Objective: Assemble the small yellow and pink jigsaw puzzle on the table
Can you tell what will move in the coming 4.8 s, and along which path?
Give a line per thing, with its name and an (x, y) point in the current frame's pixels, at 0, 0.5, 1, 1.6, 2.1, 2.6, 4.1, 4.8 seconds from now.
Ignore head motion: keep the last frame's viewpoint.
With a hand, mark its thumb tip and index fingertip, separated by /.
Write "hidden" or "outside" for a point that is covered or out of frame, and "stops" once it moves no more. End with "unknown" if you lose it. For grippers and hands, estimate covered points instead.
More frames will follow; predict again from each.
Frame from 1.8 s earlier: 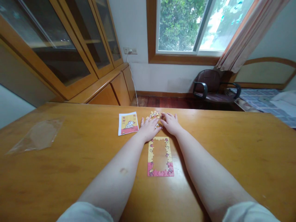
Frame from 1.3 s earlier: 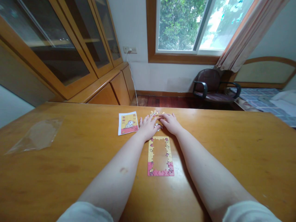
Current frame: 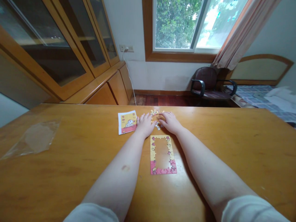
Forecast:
left hand: (156, 120)/(153, 115) (150, 120)/(152, 122) (150, 121)/(152, 120) (159, 126)/(161, 124) (162, 128)/(162, 121) (163, 128)/(163, 121) (161, 125)/(160, 124) (152, 117)/(153, 117)
right hand: (160, 120)/(159, 115) (151, 119)/(149, 115) (163, 127)/(158, 124) (165, 124)/(161, 121) (168, 121)/(164, 119) (168, 124)/(163, 125) (165, 119)/(163, 116) (158, 115)/(156, 113)

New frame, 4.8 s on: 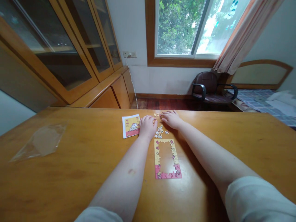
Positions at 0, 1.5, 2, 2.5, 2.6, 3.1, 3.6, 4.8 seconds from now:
left hand: (156, 121)/(157, 120) (155, 121)/(156, 121) (156, 121)/(157, 121) (167, 135)/(170, 133) (167, 135)/(169, 133) (155, 124)/(161, 122) (161, 131)/(162, 134) (164, 126)/(160, 134)
right hand: (162, 119)/(160, 116) (170, 124)/(170, 118) (166, 131)/(168, 122) (172, 130)/(170, 125) (174, 132)/(172, 127) (178, 140)/(175, 135) (178, 140)/(176, 136) (190, 130)/(183, 131)

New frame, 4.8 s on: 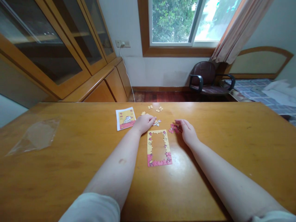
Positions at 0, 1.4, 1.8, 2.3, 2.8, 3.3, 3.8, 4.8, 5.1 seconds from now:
pink and white puzzle piece: hidden hidden hidden hidden (176, 129) (159, 150) (160, 152) stops
left hand: (156, 118)/(152, 125) (155, 116)/(150, 123) (155, 116)/(151, 123) (154, 115)/(151, 123) (193, 219)/(180, 214) (182, 207)/(181, 178) (182, 207)/(181, 175) (180, 204)/(181, 174) (178, 201)/(180, 173)
right hand: (181, 121)/(175, 122) (181, 128)/(179, 129) (178, 126)/(176, 126) (177, 128)/(178, 129) (178, 130)/(178, 129) (161, 148)/(159, 149) (162, 148)/(159, 146) (162, 155)/(160, 152) (162, 154)/(160, 154)

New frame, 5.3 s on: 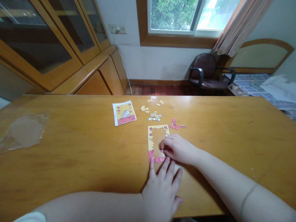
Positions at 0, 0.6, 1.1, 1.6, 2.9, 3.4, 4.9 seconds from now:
pink and white puzzle piece: (162, 151) (161, 151) (159, 150) (156, 150) stops
right hand: (164, 151)/(163, 151) (165, 152)/(164, 152) (163, 151)/(163, 152) (161, 151)/(161, 151) (159, 153)/(158, 155) (160, 152)/(157, 153) (184, 126)/(181, 126)

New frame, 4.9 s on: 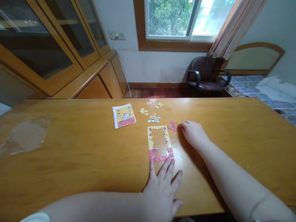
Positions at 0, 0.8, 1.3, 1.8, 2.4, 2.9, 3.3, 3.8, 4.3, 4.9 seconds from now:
pink and white puzzle piece: (180, 128) (180, 131) (178, 135) (176, 138) (165, 142) (159, 149) stops
right hand: (182, 127)/(179, 128) (182, 131)/(183, 131) (181, 134)/(181, 135) (180, 137)/(178, 138) (169, 143)/(167, 144) (163, 149)/(160, 150) (163, 149)/(160, 150) (163, 150)/(160, 150) (162, 152)/(160, 154) (162, 152)/(160, 153)

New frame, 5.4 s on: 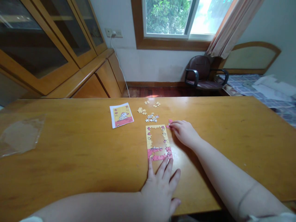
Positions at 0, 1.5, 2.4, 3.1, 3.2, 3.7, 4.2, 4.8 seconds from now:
pink puzzle piece with dark markings: (170, 125) (180, 129) (179, 136) (177, 136) (176, 137) (168, 144) (168, 147) (165, 148)
right hand: (173, 127)/(170, 127) (182, 129)/(181, 130) (182, 138)/(181, 138) (180, 138)/(179, 137) (178, 139)/(178, 137) (170, 145)/(170, 144) (171, 147)/(171, 146) (168, 149)/(168, 148)

